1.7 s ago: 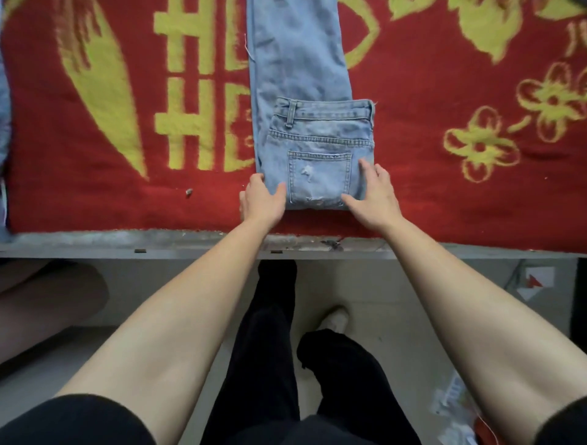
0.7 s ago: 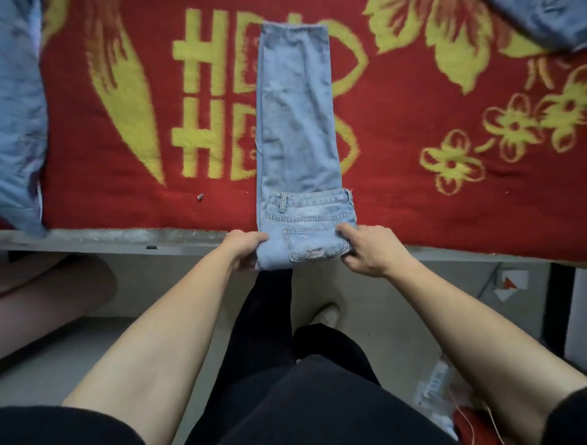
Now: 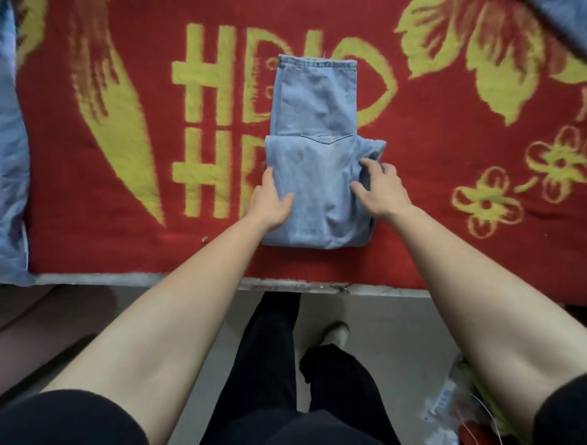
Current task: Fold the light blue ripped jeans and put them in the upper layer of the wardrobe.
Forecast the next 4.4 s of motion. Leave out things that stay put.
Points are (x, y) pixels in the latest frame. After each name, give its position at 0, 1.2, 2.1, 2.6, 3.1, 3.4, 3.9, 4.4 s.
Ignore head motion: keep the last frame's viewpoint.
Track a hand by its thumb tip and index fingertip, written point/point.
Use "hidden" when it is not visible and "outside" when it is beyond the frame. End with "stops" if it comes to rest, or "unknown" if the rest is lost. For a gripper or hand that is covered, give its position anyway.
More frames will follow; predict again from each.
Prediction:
light blue ripped jeans: (318, 161) (315, 170) (321, 177) (316, 205) (320, 210) (315, 210) (317, 210) (318, 224)
left hand: (292, 195)/(269, 171) (286, 192)/(263, 207) (301, 113)/(305, 111) (286, 247)/(292, 238) (297, 217)/(288, 147) (297, 231)/(283, 160) (303, 234)/(292, 169) (296, 220)/(287, 192)
right hand: (353, 185)/(363, 164) (344, 181)/(350, 186) (366, 117)/(357, 115) (353, 246)/(351, 240) (322, 193)/(327, 143) (353, 253)/(332, 182) (329, 196)/(323, 159) (335, 221)/(344, 203)

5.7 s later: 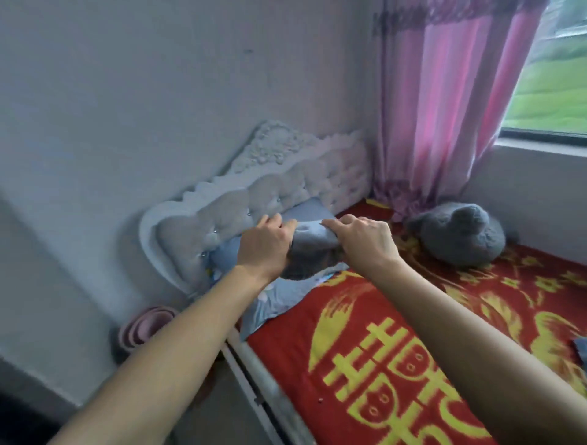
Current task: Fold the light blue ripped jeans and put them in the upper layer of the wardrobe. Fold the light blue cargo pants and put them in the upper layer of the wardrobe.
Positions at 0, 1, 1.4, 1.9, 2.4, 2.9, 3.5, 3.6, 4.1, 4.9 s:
light blue ripped jeans: (312, 246) hidden hidden hidden outside outside outside outside outside hidden

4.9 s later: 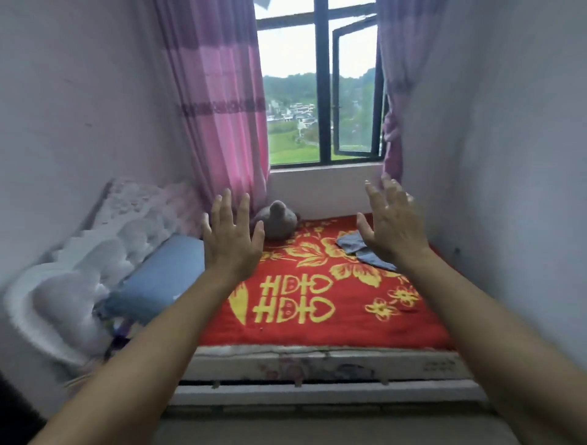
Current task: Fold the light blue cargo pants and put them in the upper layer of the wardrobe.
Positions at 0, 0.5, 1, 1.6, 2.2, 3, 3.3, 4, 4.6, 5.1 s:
light blue cargo pants: (365, 251) (365, 251) (365, 251) (365, 251) (365, 251) (381, 282) (368, 284) (369, 277) (358, 239) (358, 204)
left hand: (259, 223)/(243, 198) (334, 206)/(326, 191) (366, 220)/(361, 208) (388, 263)/(383, 256) (390, 289)/(384, 285) (371, 283)/(366, 283) (343, 275)/(338, 270) (356, 300)/(357, 297) (337, 208)/(337, 206) (328, 152)/(329, 151)
right hand: (360, 216)/(372, 185) (407, 207)/(417, 186) (429, 228)/(437, 218) (424, 270)/(427, 266) (409, 274)/(412, 270) (397, 283)/(394, 281) (396, 286)/(394, 287) (397, 295)/(393, 294) (389, 201)/(386, 200) (399, 137)/(394, 135)

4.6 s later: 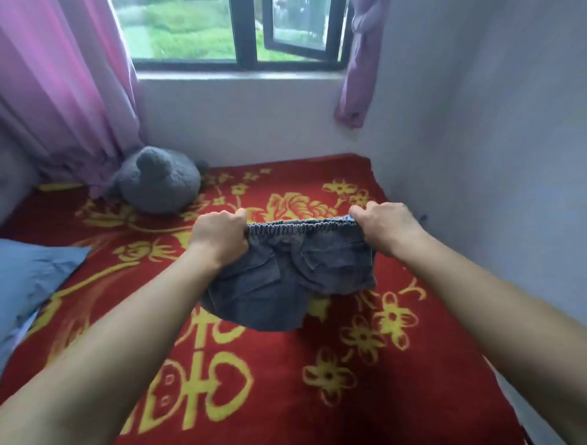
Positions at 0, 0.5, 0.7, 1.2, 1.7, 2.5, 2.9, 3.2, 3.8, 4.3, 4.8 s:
light blue cargo pants: (292, 271) (290, 223) (284, 243) (281, 253) (234, 136) (265, 311) (268, 328) (273, 352) (274, 367) (274, 378) (266, 367)
left hand: (236, 235)/(235, 227) (110, 70)/(115, 61) outside outside outside (208, 421)/(217, 405) outside outside outside outside outside/(301, 444)
right hand: (368, 220)/(359, 213) (525, 12)/outside outside outside outside (336, 391)/(324, 376) (347, 441)/(334, 427) outside (325, 435)/(334, 430) (346, 370)/(349, 374) (314, 356)/(312, 353)

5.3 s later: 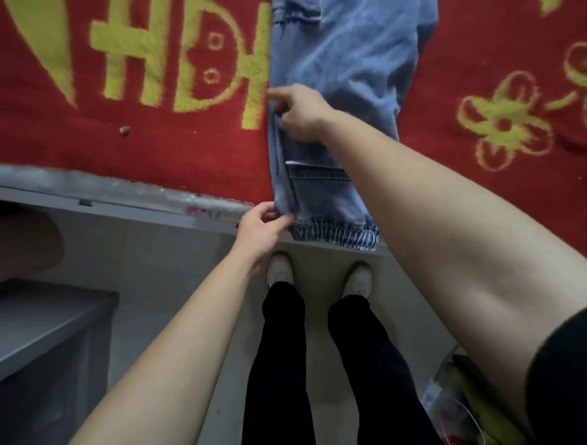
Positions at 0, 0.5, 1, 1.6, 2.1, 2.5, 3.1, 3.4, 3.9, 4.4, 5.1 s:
light blue cargo pants: (349, 83) (341, 105) (340, 116) (340, 86) (333, 83) (334, 76) (361, 35) (353, 7) (354, 27) (347, 55) (347, 55)
left hand: (294, 215)/(290, 211) (271, 167)/(273, 190) (282, 192)/(275, 205) (305, 64)/(278, 51) outside outside outside outside outside outside (282, 72)/(261, 68)
right hand: (283, 112)/(263, 97) (386, 83)/(406, 102) (368, 168)/(374, 171) (418, 62)/(439, 44) outside outside outside outside outside outside (360, 78)/(380, 47)

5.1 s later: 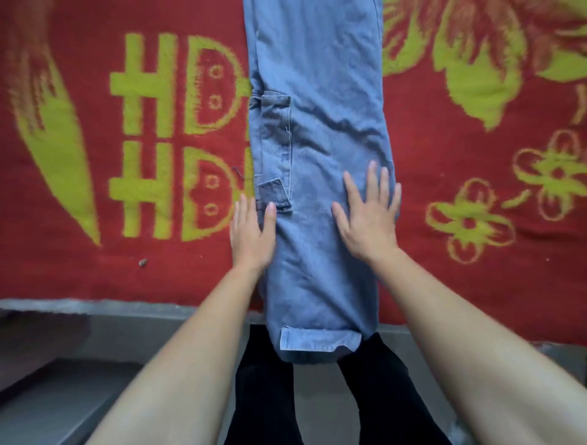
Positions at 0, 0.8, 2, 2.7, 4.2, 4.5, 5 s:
light blue cargo pants: (321, 165) (321, 189) (327, 334) (314, 213) (312, 227) (314, 227) (320, 187)
left hand: (270, 207)/(252, 197) (304, 353)/(294, 341) outside (277, 277)/(271, 285) (300, 297)/(310, 271) (302, 303)/(316, 301) (292, 242)/(286, 211)
right hand: (336, 204)/(351, 175) (349, 348)/(355, 344) outside (336, 265)/(345, 269) (343, 364)/(328, 321) (366, 364)/(358, 357) (359, 192)/(360, 181)

